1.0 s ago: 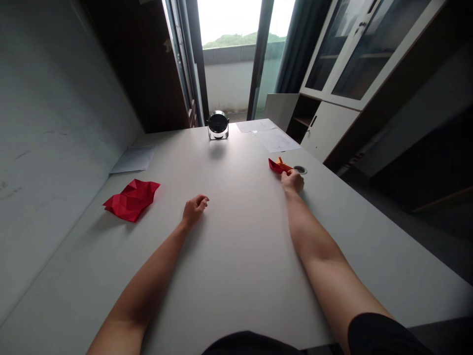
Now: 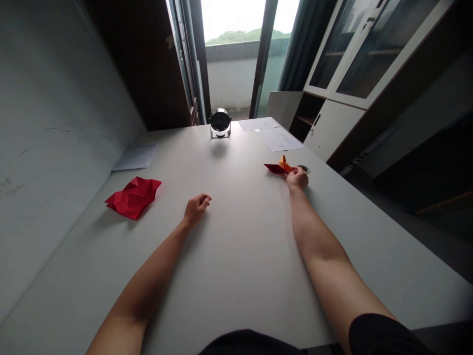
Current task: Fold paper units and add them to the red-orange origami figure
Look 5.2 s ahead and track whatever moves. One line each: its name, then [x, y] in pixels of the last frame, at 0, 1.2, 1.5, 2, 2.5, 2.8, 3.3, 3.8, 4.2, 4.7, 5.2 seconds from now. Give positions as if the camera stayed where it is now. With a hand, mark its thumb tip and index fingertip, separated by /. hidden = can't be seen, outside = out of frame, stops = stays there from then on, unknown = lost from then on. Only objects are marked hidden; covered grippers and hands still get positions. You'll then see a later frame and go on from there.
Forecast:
creased red paper sheet: [134, 197] [132, 196] [131, 197] [135, 194] [206, 192] [213, 197] [215, 203] [215, 204] [212, 199] [212, 202] [211, 205]
left hand: [209, 199]/[212, 201] [155, 195]/[143, 189] [152, 195]/[143, 191] [154, 192]/[154, 192] [216, 210]/[216, 209] [199, 198]/[200, 193] [206, 205]/[204, 194] [202, 203]/[204, 199] [196, 192]/[197, 194] [198, 197]/[195, 193] [201, 201]/[201, 190]
right hand: [294, 173]/[292, 168] [277, 171]/[273, 168] [265, 173]/[261, 171] [261, 173]/[257, 172] [231, 195]/[224, 189] [230, 188]/[225, 188] [220, 209]/[220, 190] [223, 207]/[219, 197] [227, 191]/[229, 194] [229, 192]/[227, 183] [222, 207]/[214, 201]

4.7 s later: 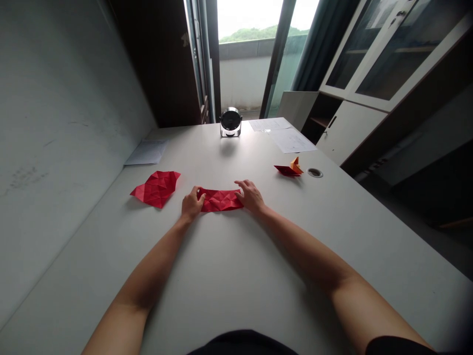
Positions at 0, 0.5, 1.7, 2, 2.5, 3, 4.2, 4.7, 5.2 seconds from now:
creased red paper sheet: [220, 200] [219, 203] [224, 196] [226, 195] [227, 194] [228, 194] [224, 194] [230, 196] [230, 196]
left hand: [205, 194]/[203, 190] [208, 199]/[209, 188] [217, 205]/[220, 195] [220, 206]/[221, 196] [222, 211]/[224, 197] [220, 209]/[221, 195] [212, 201]/[213, 184] [217, 203]/[221, 203] [214, 202]/[219, 199]
right hand: [237, 192]/[235, 183] [229, 206]/[221, 200] [226, 202]/[226, 189] [226, 204]/[224, 192] [228, 200]/[229, 187] [242, 190]/[245, 181] [229, 203]/[222, 197] [247, 188]/[236, 184] [249, 190]/[240, 186]

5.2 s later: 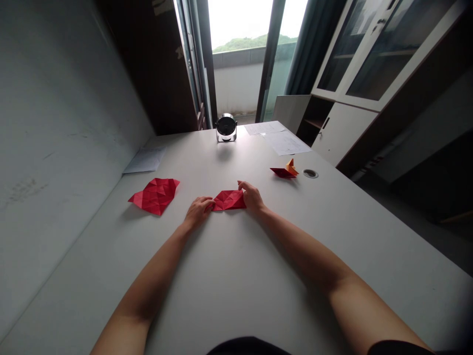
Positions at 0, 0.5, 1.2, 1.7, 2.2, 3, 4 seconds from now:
creased red paper sheet: [228, 200] [227, 200] [223, 204] [223, 203] [221, 199] [213, 199] [218, 201]
left hand: [213, 207]/[217, 204] [212, 207]/[216, 203] [211, 213]/[214, 201] [211, 206]/[213, 205] [211, 201]/[212, 200] [201, 203]/[207, 193] [217, 205]/[217, 192]
right hand: [247, 194]/[238, 190] [237, 193]/[238, 191] [229, 208]/[228, 189] [234, 195]/[230, 187] [230, 195]/[226, 194] [225, 206]/[216, 206] [226, 203]/[225, 194]

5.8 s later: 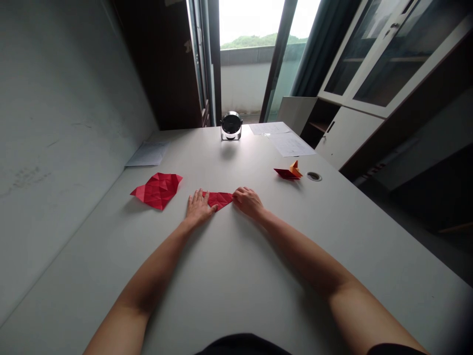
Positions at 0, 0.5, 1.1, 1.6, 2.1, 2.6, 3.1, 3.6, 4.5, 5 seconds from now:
creased red paper sheet: [218, 199] [218, 199] [214, 191] [209, 191] [213, 199] [220, 205] [222, 204] [225, 198] [223, 205] [226, 213]
left hand: [217, 205]/[209, 191] [217, 206]/[210, 189] [214, 199]/[198, 180] [210, 196]/[211, 190] [215, 197]/[208, 182] [218, 203]/[217, 188] [219, 203]/[220, 191] [216, 200]/[220, 195] [218, 203]/[219, 192] [222, 207]/[223, 207]
right hand: [234, 198]/[234, 198] [230, 200]/[229, 200] [229, 199]/[225, 199] [227, 202]/[222, 202] [224, 207]/[220, 206] [228, 201]/[228, 193] [233, 198]/[227, 195] [237, 194]/[234, 191] [228, 200]/[228, 201] [228, 199]/[228, 201]

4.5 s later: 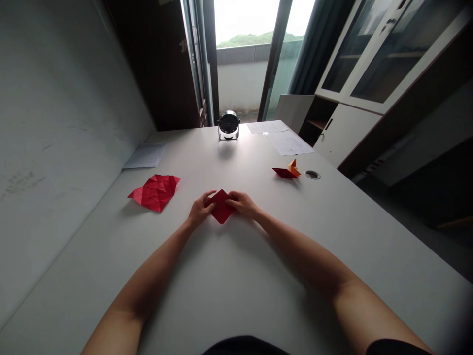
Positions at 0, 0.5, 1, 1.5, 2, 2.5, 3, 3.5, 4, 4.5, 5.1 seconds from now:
creased red paper sheet: [221, 206] [225, 214] [225, 218] [223, 214] [222, 215] [222, 218] [214, 206] [214, 204] [217, 207] [224, 206] [223, 205]
left hand: [217, 204]/[217, 193] [220, 208]/[222, 208] [220, 206]/[222, 211] [218, 203]/[219, 209] [218, 203]/[216, 210] [218, 203]/[215, 212] [206, 194]/[207, 202] [205, 192]/[208, 199] [210, 196]/[213, 192] [221, 205]/[221, 202] [219, 204]/[221, 206]

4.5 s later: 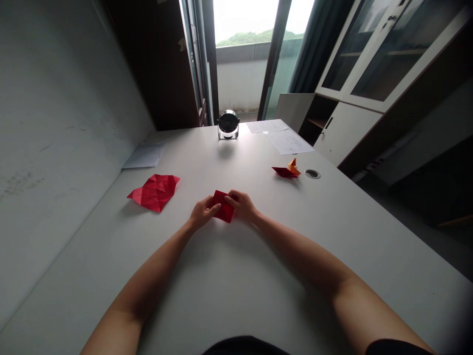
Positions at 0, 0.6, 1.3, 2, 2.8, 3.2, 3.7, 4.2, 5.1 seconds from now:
creased red paper sheet: [223, 206] [222, 205] [221, 219] [217, 208] [223, 209] [226, 211] [216, 189] [223, 193] [220, 192]
left hand: [221, 205]/[221, 202] [219, 204]/[221, 206] [218, 203]/[218, 207] [210, 195]/[210, 201] [216, 199]/[215, 204] [219, 202]/[218, 207] [209, 194]/[209, 198] [218, 202]/[219, 200] [215, 199]/[215, 201]
right hand: [226, 198]/[229, 202] [227, 198]/[225, 197] [221, 206]/[224, 210] [226, 197]/[229, 203] [229, 194]/[230, 203] [230, 192]/[235, 200] [235, 188]/[229, 191] [229, 194]/[227, 192] [232, 190]/[230, 190]

